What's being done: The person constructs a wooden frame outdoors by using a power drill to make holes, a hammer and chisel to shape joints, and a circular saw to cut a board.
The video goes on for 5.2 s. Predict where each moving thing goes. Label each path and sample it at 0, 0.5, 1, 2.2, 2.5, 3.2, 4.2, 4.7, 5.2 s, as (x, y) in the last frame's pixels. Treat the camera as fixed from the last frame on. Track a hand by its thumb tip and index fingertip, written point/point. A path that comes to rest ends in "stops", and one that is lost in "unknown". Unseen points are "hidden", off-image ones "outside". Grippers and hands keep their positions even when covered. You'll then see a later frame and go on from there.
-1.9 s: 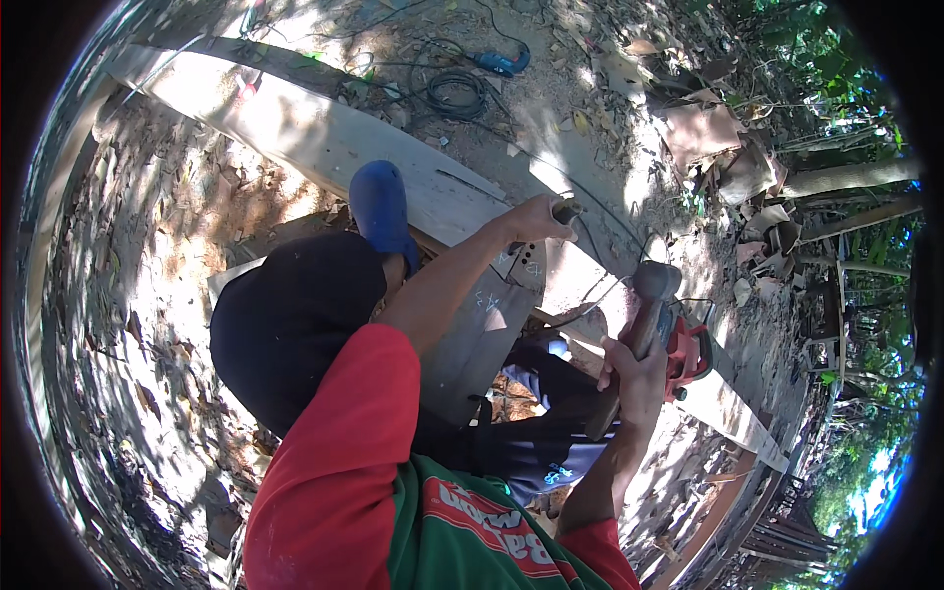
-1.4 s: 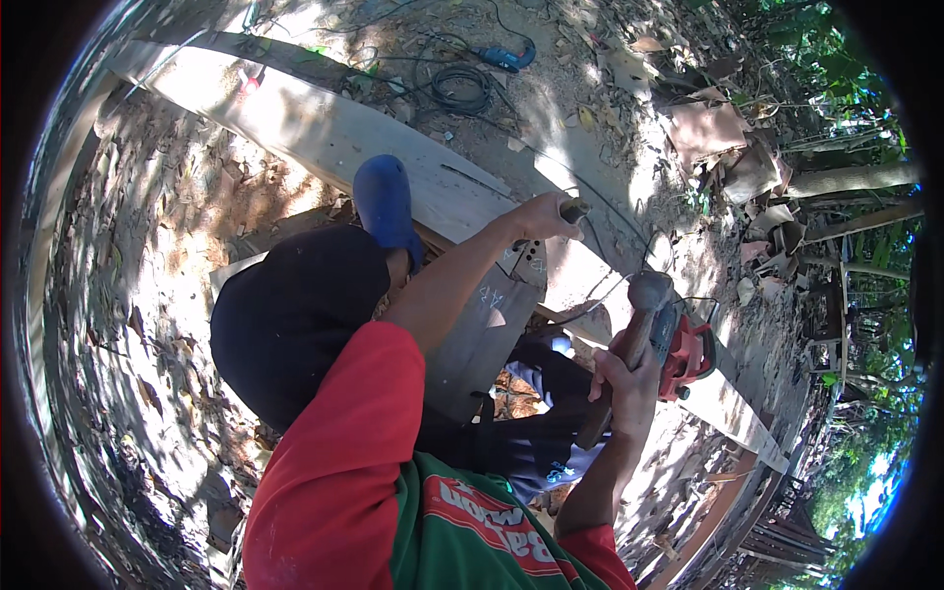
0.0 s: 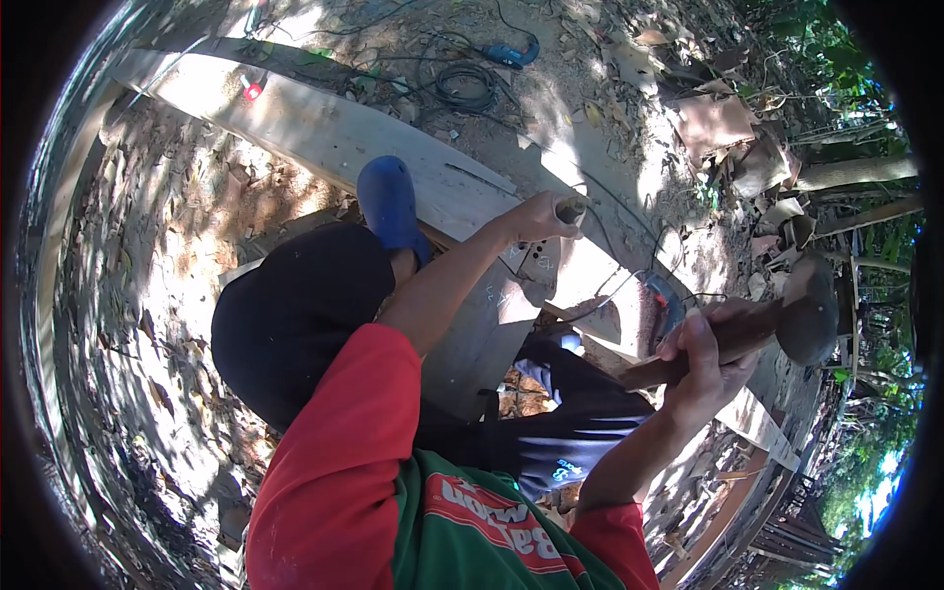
wooden-handled club hammer: (742, 330) (701, 260) hidden (517, 349) (517, 348) (518, 348) (727, 289) (682, 271) (602, 316)
wide chisel with yellowish handle: (561, 218) (557, 221) (560, 224) (566, 205) (558, 213) (551, 215) (556, 229) (558, 226) (575, 239)
left hand: (580, 239)/(571, 228) (579, 242)/(568, 235) (577, 243)/(569, 229) (593, 213)/(582, 208) (585, 220)/(573, 216) (576, 218)/(565, 218) (580, 242)/(571, 235) (581, 252)/(575, 237) (594, 260)/(580, 249)
right hand: (689, 310)/(706, 311) (672, 269)/(684, 269) unknown

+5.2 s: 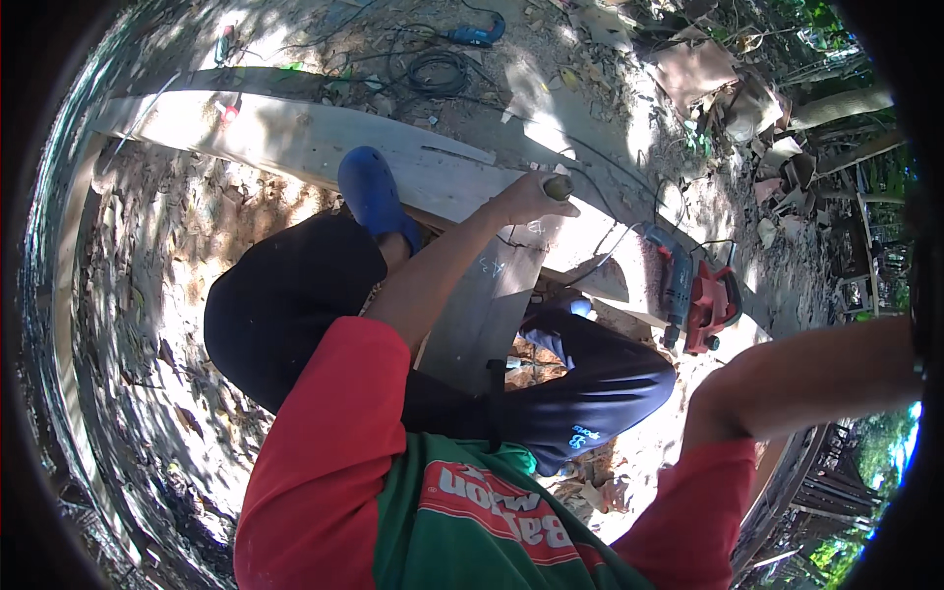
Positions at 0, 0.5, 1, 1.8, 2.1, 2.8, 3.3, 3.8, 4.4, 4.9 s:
wooden-handled club hammer: (590, 267) (549, 305) (508, 321) (512, 320) (512, 320) (510, 321) (593, 278) (680, 288) (743, 254) (685, 200)
wide chisel with yellowish handle: (550, 195) (540, 199) (573, 251) (510, 178) (511, 179) (517, 182) (517, 181) (523, 185) stops
left hand: (574, 213)/(558, 206) (504, 170)/(501, 135) (584, 268)/(577, 247) (531, 182)/(523, 182) (532, 181)/(524, 182) (547, 191)/(535, 190) (547, 192)/(534, 189) (553, 197)/(538, 191) (559, 202)/(544, 200) (558, 199)/(546, 195)

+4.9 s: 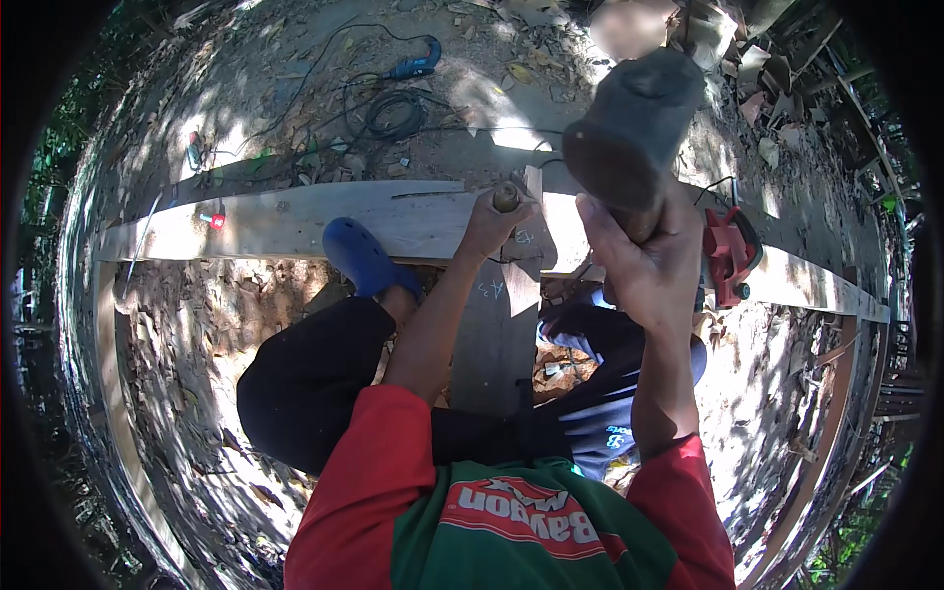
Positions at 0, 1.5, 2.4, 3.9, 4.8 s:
wooden-handled club hammer: (634, 174) (526, 331) (525, 329) (526, 332) (722, 137)
wide chisel with yellowish handle: (504, 204) (495, 216) (484, 199) (491, 192) (516, 188)
left hand: (536, 204)/(524, 204) (498, 216)/(485, 196) (499, 185)/(495, 182) (519, 183)/(507, 182) (549, 185)/(533, 191)
right hand: (574, 216)/(591, 176) (526, 352)/(538, 347) (527, 354)/(538, 350) (528, 356)/(540, 348) (668, 162)/(681, 157)

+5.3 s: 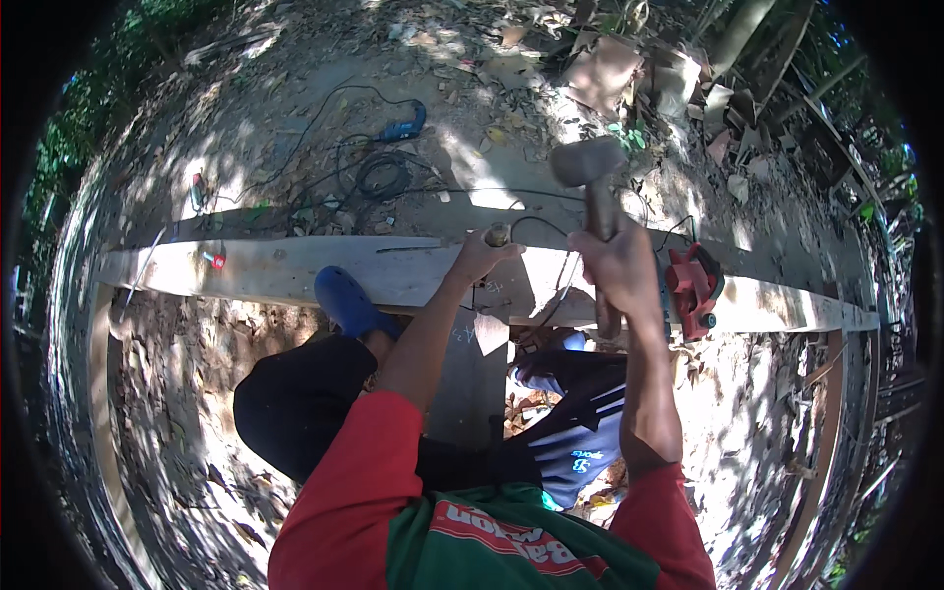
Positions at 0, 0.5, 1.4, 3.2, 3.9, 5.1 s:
wooden-handled club hammer: (600, 209) (737, 124) (506, 377) (840, 139) (484, 353) hidden
wide chisel with yellowish handle: (494, 242) (503, 247) (486, 243) (494, 250) (468, 251) (476, 278)
red electric planer: (693, 291) (693, 291) (693, 291) (693, 291) (693, 291) (659, 196)
left hand: (521, 249)/(507, 247) (532, 256)/(517, 254) (513, 242)/(499, 246) (523, 254)/(509, 253) (493, 256)/(482, 255) (507, 285)/(492, 280)
right hand: (580, 235)/(589, 235) (701, 127)/(709, 116) (507, 399)/(514, 396) (783, 153)/(790, 145) (466, 366)/(485, 361) (670, 196)/(686, 199)

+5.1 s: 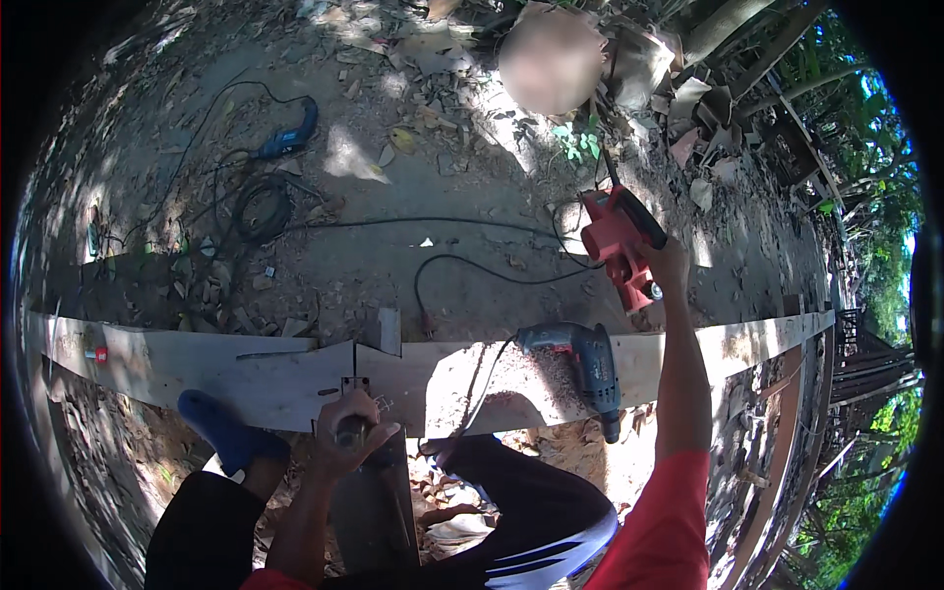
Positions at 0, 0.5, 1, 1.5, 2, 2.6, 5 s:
wide chisel with yellowish handle: (351, 423) (356, 452) (369, 452) (356, 389) (350, 364) (355, 361) (392, 376)
red electric planer: (622, 245) (483, 233) (449, 224) (453, 232) stops
left hand: (394, 429)/(373, 424) (403, 445)/(381, 438) (409, 446)/(388, 440) (394, 392)/(377, 392) (383, 349)/(368, 359) (388, 350)/(375, 357) (425, 384)/(407, 354)
right hand: (637, 244)/(657, 246) (499, 217)/(515, 230) (471, 202)/(483, 213) (384, 505)/(413, 488) (385, 481)/(394, 463) (385, 476)/(406, 466) unknown

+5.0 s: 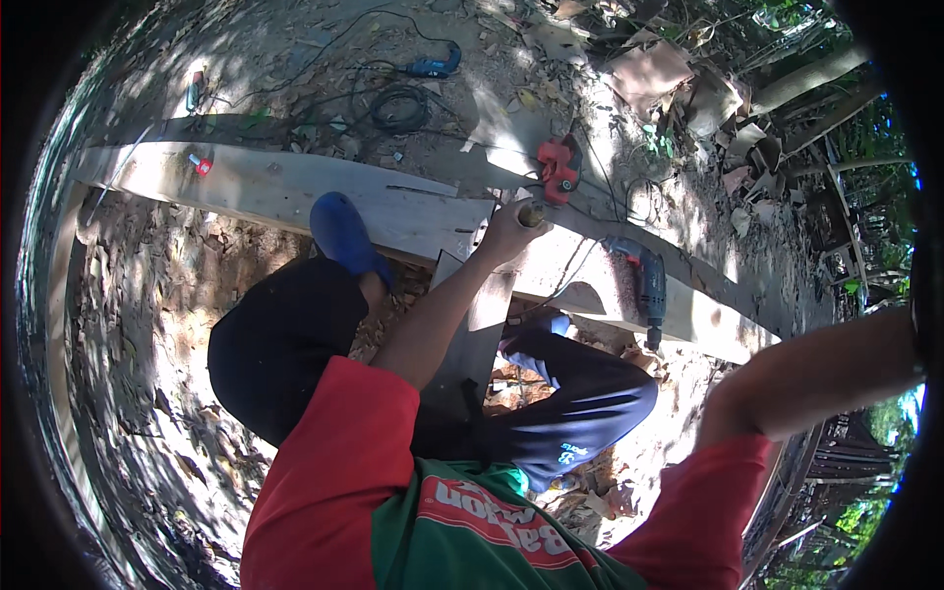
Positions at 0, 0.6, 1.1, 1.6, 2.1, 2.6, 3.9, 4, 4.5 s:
wooden-handled club hammer: hidden (496, 345) (495, 352) (494, 353) (488, 345) (457, 320) (467, 332) stops
wide chisel with yellowish handle: (524, 221) (497, 171) (487, 142) (488, 148) (483, 182) (468, 200) (501, 177) stops
left hand: (552, 227)/(537, 211) (526, 174)/(512, 179) (514, 119)/(504, 125) (515, 147)/(504, 145) (510, 174)/(500, 175) (493, 192)/(481, 193) (531, 178)/(518, 182) stops
right hand: (912, 254)/(904, 249) (487, 366)/(496, 365) (487, 372)/(497, 369) (486, 373)/(496, 368) (479, 366)/(495, 362) (452, 348)/(465, 342) (458, 355)/(476, 342) stops

